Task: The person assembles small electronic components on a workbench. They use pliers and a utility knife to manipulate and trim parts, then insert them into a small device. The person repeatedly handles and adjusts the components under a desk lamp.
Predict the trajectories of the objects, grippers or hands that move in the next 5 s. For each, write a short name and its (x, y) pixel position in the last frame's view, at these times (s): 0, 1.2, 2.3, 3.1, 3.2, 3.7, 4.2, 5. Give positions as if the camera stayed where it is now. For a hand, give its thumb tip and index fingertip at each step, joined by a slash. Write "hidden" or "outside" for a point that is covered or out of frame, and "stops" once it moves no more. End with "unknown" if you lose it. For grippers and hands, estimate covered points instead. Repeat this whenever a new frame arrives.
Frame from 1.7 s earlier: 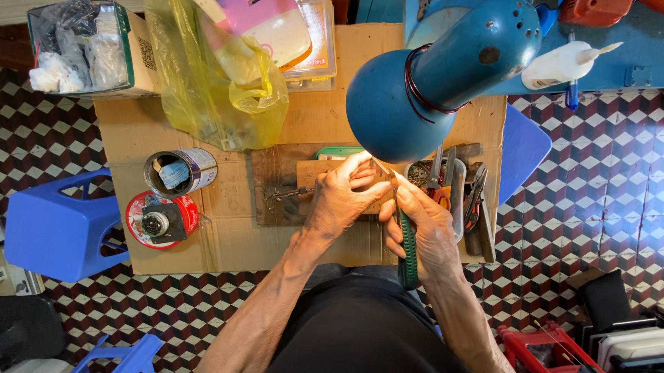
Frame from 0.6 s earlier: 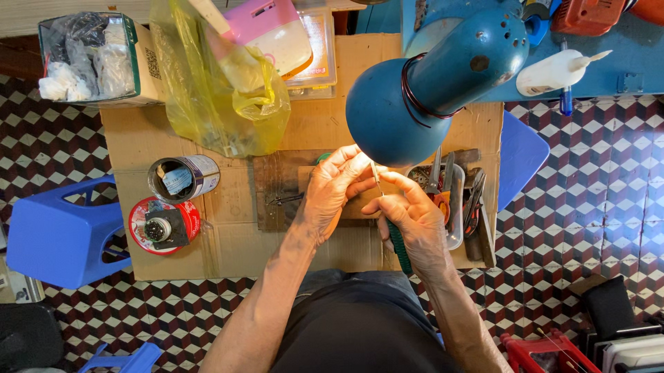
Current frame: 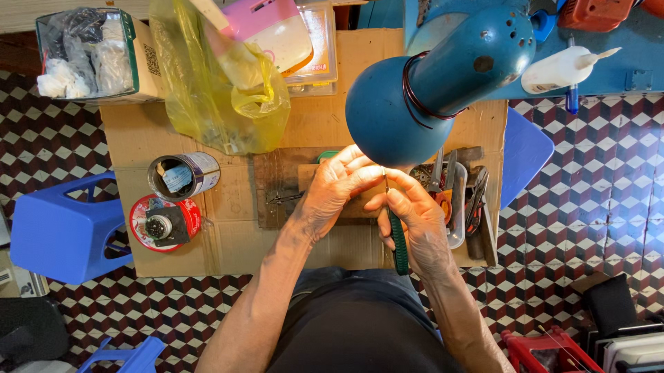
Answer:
green utility knife: (396, 233) (397, 233) (395, 230) (397, 231) (401, 234) (393, 236) (366, 254) (380, 228)
small flat notched plate: (382, 171) (380, 168) hidden (377, 169) (377, 172) (297, 193) (312, 233) (363, 194)
left hand: (375, 169)/(381, 151) (375, 168)/(383, 151) (374, 165)/(384, 145) (363, 161)/(369, 155) (361, 161)/(369, 156) (284, 182)/(293, 167) (299, 221)/(307, 209) (327, 217)/(313, 177)
right hand: (397, 191)/(384, 171) (396, 192)/(384, 168) (394, 187)/(381, 165) (391, 196)/(384, 169) (399, 194)/(388, 168) (401, 201)/(390, 181) (340, 250)/(356, 225) (360, 210)/(363, 206)

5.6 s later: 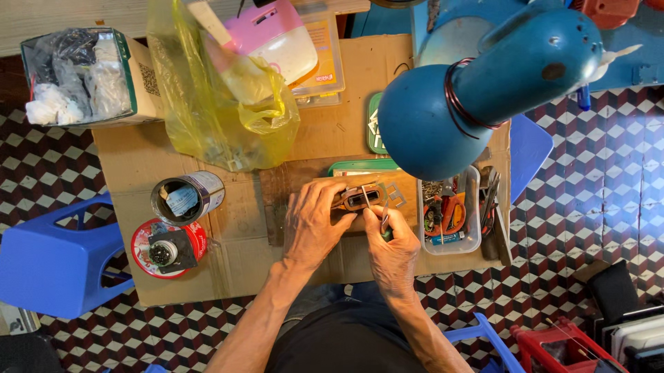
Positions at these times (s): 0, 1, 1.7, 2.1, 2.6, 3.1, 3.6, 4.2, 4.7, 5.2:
green utility knife: (386, 228) (376, 230) (373, 229) (373, 227) (370, 223) (371, 218) (367, 217) (365, 215) (374, 213) (381, 211)
small flat notched plate: (366, 197) (357, 198) (355, 200) (356, 199) (353, 197) (355, 195) (352, 194) stops
left hand: (351, 217)/(342, 184) (351, 217)/(340, 187) (350, 214)/(341, 187) (350, 214)/(341, 188) (351, 212)/(341, 186) (350, 213)/(340, 184) (349, 213)/(341, 186) (348, 211)/(339, 186) (350, 208)/(338, 183) (348, 203)/(339, 179)
right hand: (368, 214)/(370, 210) (359, 216)/(363, 217) (357, 216)/(362, 218) (357, 215)/(365, 225) (353, 213)/(362, 212) (356, 208)/(368, 220) (352, 208)/(364, 217) (353, 207)/(362, 215) (359, 206)/(366, 215) (365, 204)/(367, 204)

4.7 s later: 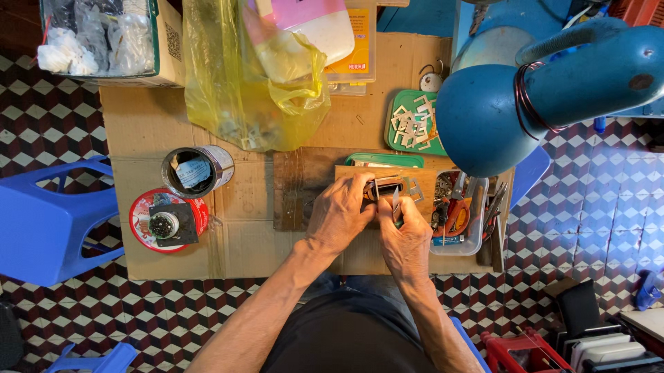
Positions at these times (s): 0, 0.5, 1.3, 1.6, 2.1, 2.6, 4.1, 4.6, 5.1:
green utility knife: (397, 211) (422, 229) (411, 223) (420, 222) (469, 248) (447, 234) (436, 337) (381, 254) (387, 229)
left hand: (373, 204)/(367, 178) (373, 199)/(369, 173) (371, 195)/(368, 167) (369, 193)/(367, 165) (372, 192)/(373, 166) (370, 192)/(369, 164) (369, 206)/(360, 151) (309, 238)/(300, 242) (330, 272)/(321, 261)
right hand: (384, 203)/(389, 212) (393, 201)/(394, 202) (378, 191)/(387, 206) (384, 191)/(393, 209) (420, 204)/(423, 194) (400, 188)/(411, 171) (408, 262)/(401, 252) (379, 244)/(385, 227) (378, 230)/(376, 208)

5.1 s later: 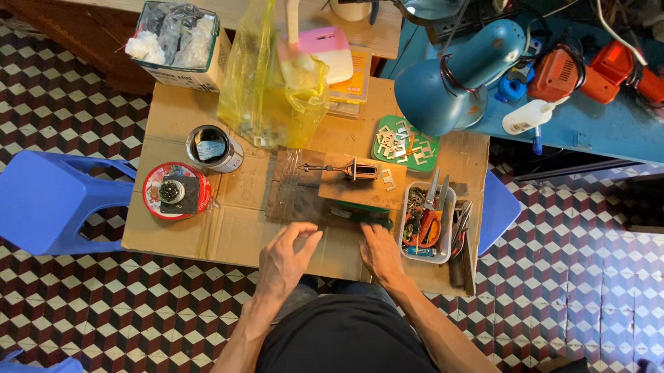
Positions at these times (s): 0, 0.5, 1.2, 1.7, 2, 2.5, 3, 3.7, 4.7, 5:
copper coil assembly with long prongs: (361, 171) (361, 171) (364, 174) (358, 179) (355, 180) (355, 183) (356, 181) (356, 176) (375, 178) (393, 183)
small flat notched plate: (354, 170) (354, 170) (359, 173) (354, 174) (352, 173) (354, 176) (355, 174) (354, 170) (372, 171) (390, 176)
left hand: (317, 237)/(310, 230) (351, 191)/(347, 152) (336, 202)/(332, 190) (343, 194)/(337, 184) (346, 188)/(340, 179) (345, 186)/(340, 180) (349, 186)/(338, 177) (350, 184)/(336, 177) (338, 185)/(338, 180) (360, 180)/(368, 180)
right hand: (364, 244)/(364, 224) (396, 220)/(397, 211) (374, 189)/(372, 161) (356, 194)/(372, 184) (351, 194)/(369, 191) (355, 196)/(371, 195) (369, 183)/(366, 186) (368, 179)/(365, 181) (369, 186)/(379, 180) (391, 195)/(397, 191)

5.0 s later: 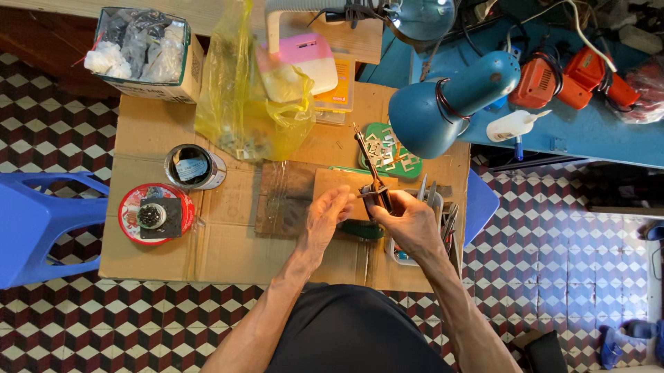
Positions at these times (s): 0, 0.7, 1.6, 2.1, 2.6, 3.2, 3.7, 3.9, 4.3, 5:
copper coil assembly with long prongs: (377, 197) (385, 204) (392, 204) (390, 196) (388, 185) (388, 182) (385, 184) (382, 186) (367, 194) (357, 188)
small flat notched plate: (373, 191) (382, 198) (389, 198) (388, 188) (390, 175) (387, 172) (383, 174) (381, 178) (363, 190) (352, 187)
left hand: (344, 193)/(350, 192) (364, 192)/(371, 187) (384, 206)/(379, 201) (378, 197)/(372, 193) (373, 189)/(369, 184) (372, 187)/(367, 179) (368, 188)/(366, 181) (364, 193)/(359, 187) (351, 203)/(347, 197) (345, 202)/(342, 199)
right hand: (375, 208)/(380, 203) (393, 216)/(389, 218) (391, 215)/(388, 220) (387, 210)/(394, 218) (386, 203)/(398, 211) (386, 199)/(395, 203) (382, 199)/(394, 200) (377, 202)/(389, 197) (367, 208)/(376, 194) (361, 202)/(363, 180)

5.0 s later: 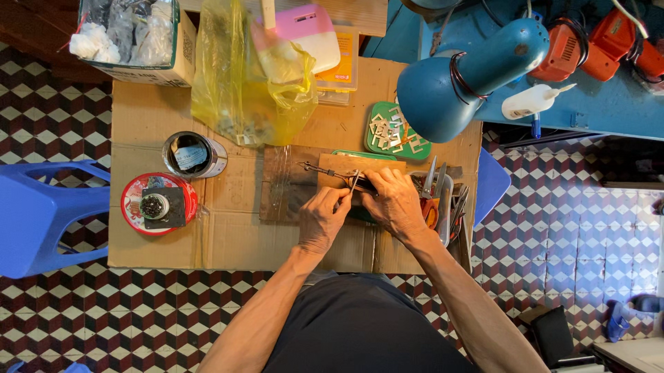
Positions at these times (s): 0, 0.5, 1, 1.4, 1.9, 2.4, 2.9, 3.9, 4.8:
small flat notched plate: hidden hidden hidden hidden hidden (382, 176) (382, 176) (382, 176) (408, 180)
left hand: (348, 197)/(344, 194) (347, 199)/(344, 193) (348, 200)/(358, 159) (347, 196)/(356, 167) (346, 194)/(353, 166) (344, 197)/(350, 168) (348, 197)/(350, 169) (359, 190)/(345, 161) (355, 163)/(342, 156)
right hand: (365, 196)/(366, 173) (375, 195)/(382, 168) (363, 199)/(374, 168) (364, 199)/(371, 173) (364, 198)/(370, 174) (362, 198)/(368, 175) (366, 198)/(368, 172) (403, 175)/(412, 167) (412, 183)/(413, 178)

